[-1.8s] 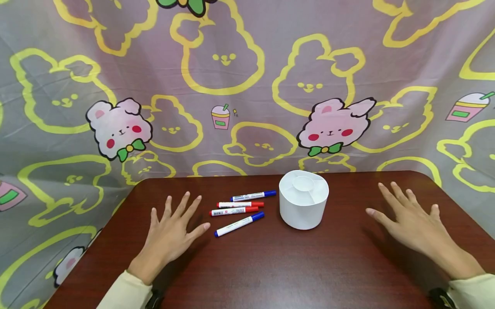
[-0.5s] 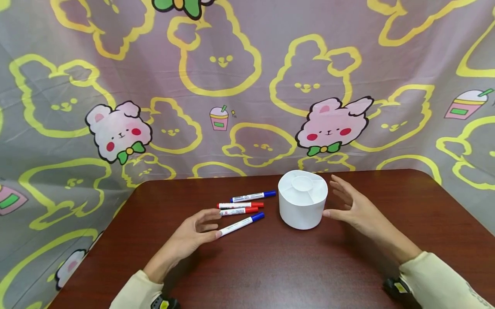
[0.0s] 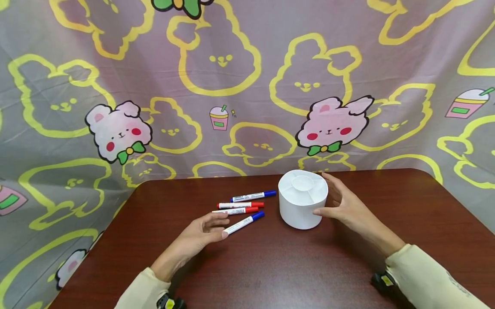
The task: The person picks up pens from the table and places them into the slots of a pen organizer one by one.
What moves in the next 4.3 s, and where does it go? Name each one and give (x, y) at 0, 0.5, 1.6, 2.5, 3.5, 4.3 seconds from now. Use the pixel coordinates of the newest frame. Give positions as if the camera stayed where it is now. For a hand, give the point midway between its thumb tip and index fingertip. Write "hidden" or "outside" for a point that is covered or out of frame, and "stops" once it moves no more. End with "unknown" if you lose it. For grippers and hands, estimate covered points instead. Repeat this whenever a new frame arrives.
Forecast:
white marker with blue cap: (241, 224) (240, 225) (246, 226) (245, 222) (238, 199) (258, 171)
left hand: (227, 225) (229, 233) (228, 235) (227, 219) (220, 190) (242, 156)

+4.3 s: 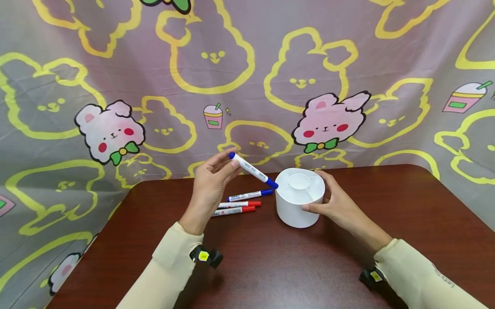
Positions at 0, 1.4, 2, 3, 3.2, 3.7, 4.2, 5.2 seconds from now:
white marker with blue cap: (254, 171) (279, 187) (278, 186) (281, 187) (281, 187) (278, 177) stops
left hand: (237, 156) (279, 174) (280, 178) (281, 183) (280, 183) (259, 184) (230, 192) (212, 206)

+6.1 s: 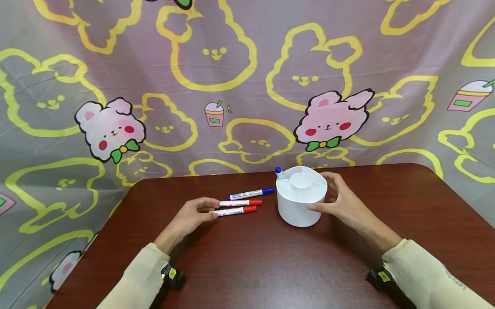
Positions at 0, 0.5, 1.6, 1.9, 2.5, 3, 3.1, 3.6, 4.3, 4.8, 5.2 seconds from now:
white marker with red cap: (233, 211) (233, 212) (233, 210) (233, 210) (232, 203) (237, 189) (239, 186) (256, 180) (276, 180) (284, 183) (286, 186)
left hand: (218, 211) (218, 214) (218, 214) (218, 208) (216, 195) (216, 183) (217, 181) (235, 173) (267, 167) (279, 172) (284, 179)

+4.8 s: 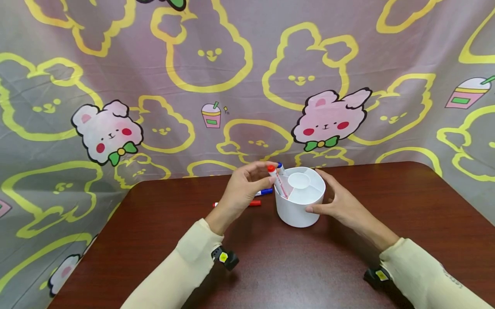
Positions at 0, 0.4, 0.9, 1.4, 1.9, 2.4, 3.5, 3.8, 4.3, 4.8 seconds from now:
white marker with red cap: (279, 185) (281, 188) (280, 189) (279, 190) (279, 187) (281, 171) stops
white marker with red cap: (254, 203) (254, 203) (254, 203) (254, 203) (254, 203) (254, 203) (254, 203) (254, 203) (254, 203) (237, 206)
left hand: (277, 172) (282, 180) (282, 184) (283, 187) (282, 184) (274, 182) (227, 191) (217, 194) (223, 199) (225, 207)

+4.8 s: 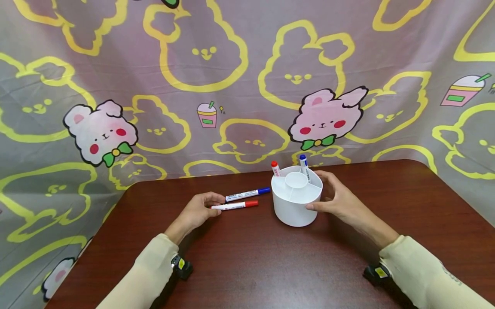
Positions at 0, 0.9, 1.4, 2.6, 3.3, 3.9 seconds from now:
white marker with red cap: (234, 206) (236, 206) (234, 201) (246, 180) (265, 178) (274, 183)
left hand: (223, 207) (223, 207) (226, 193) (234, 172) (257, 172) (272, 179)

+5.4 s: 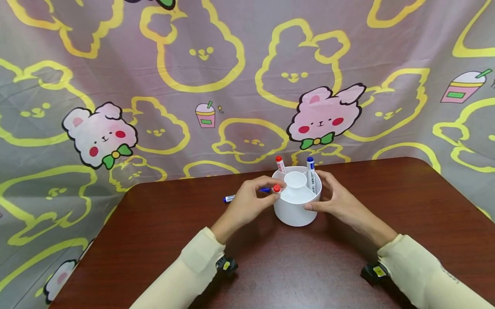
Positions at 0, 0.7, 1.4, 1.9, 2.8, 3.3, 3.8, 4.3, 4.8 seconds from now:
white marker with red cap: (278, 193) (267, 179) stops
white marker with blue cap: (230, 198) (230, 198) (230, 198) (230, 198) (243, 194) (244, 196) (246, 199) (245, 195) (242, 194)
left hand: (282, 191) (252, 186) (235, 188) (232, 190) (236, 197) (236, 200) (236, 203) (237, 200) (236, 188)

